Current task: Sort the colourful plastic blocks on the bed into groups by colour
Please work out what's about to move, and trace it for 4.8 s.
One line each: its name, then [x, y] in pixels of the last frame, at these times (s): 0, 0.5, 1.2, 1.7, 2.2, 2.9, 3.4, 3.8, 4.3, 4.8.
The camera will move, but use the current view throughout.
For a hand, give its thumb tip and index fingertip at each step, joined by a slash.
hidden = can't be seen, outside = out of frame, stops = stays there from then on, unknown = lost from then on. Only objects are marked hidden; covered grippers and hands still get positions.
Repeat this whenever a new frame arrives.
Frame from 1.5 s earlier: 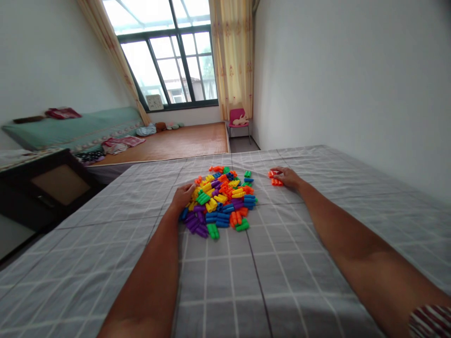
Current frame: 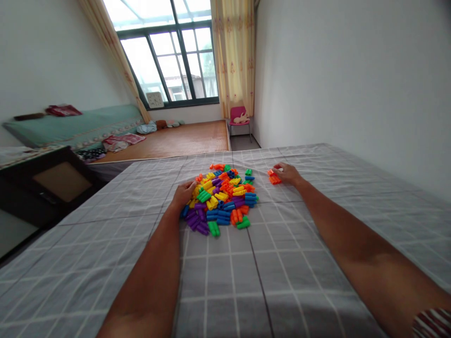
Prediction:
yellow plastic block: [240, 191] [240, 191] [240, 191] [240, 191] [237, 198] [261, 189] stops
blue plastic block: [249, 178] [249, 178] [248, 182] hidden hidden [252, 192] [251, 190] [288, 172] [291, 176] [266, 182]
right hand: [273, 170]/[274, 169] [263, 174]/[261, 172] [248, 179]/[244, 180] [240, 201]/[236, 190] [236, 195]/[229, 186] [258, 182]/[263, 185] [248, 193]/[247, 188] [284, 166]/[282, 165] [291, 180]/[289, 174] [274, 186]/[265, 180]

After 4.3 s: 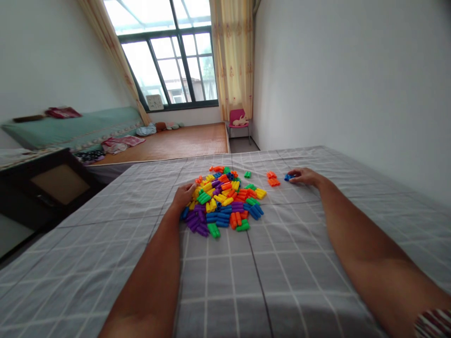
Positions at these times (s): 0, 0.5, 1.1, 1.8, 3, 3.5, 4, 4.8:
blue plastic block: [289, 177] [266, 184] [257, 208] [262, 217] [263, 166] stops
left hand: [198, 185]/[200, 188] [197, 186]/[200, 189] [198, 186]/[200, 190] [198, 186]/[200, 190] [197, 186]/[200, 190] [198, 186]/[200, 191] [183, 175]/[186, 175] [183, 187]/[185, 190]
right hand: [289, 182]/[288, 176] [273, 188]/[264, 182] [262, 216]/[256, 212] [269, 227]/[261, 218] [263, 169]/[265, 165] [238, 182]/[234, 180] [229, 230]/[220, 218] [234, 196]/[233, 196]

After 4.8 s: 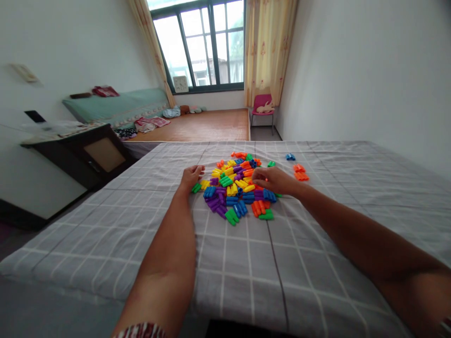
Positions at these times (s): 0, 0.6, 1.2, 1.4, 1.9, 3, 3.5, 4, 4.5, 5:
blue plastic block: [248, 197] [248, 197] [299, 154] [298, 157] stops
blue plastic block: hidden hidden hidden hidden hidden [259, 167] [261, 163] [310, 160] [312, 158] [290, 148]
right hand: [256, 183]/[255, 184] [250, 204]/[247, 195] [294, 155]/[302, 154] [299, 155]/[303, 160] [302, 162]/[300, 155] [263, 166]/[258, 165] [260, 164]/[257, 162] [316, 155]/[316, 157] [310, 162]/[312, 157] [284, 153]/[289, 148]

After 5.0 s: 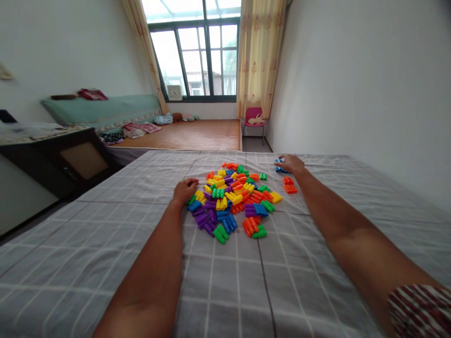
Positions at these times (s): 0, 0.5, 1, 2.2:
right hand: [275, 165]/[279, 160] [277, 166]/[282, 161] [278, 170]/[281, 164] [240, 201]/[234, 197]

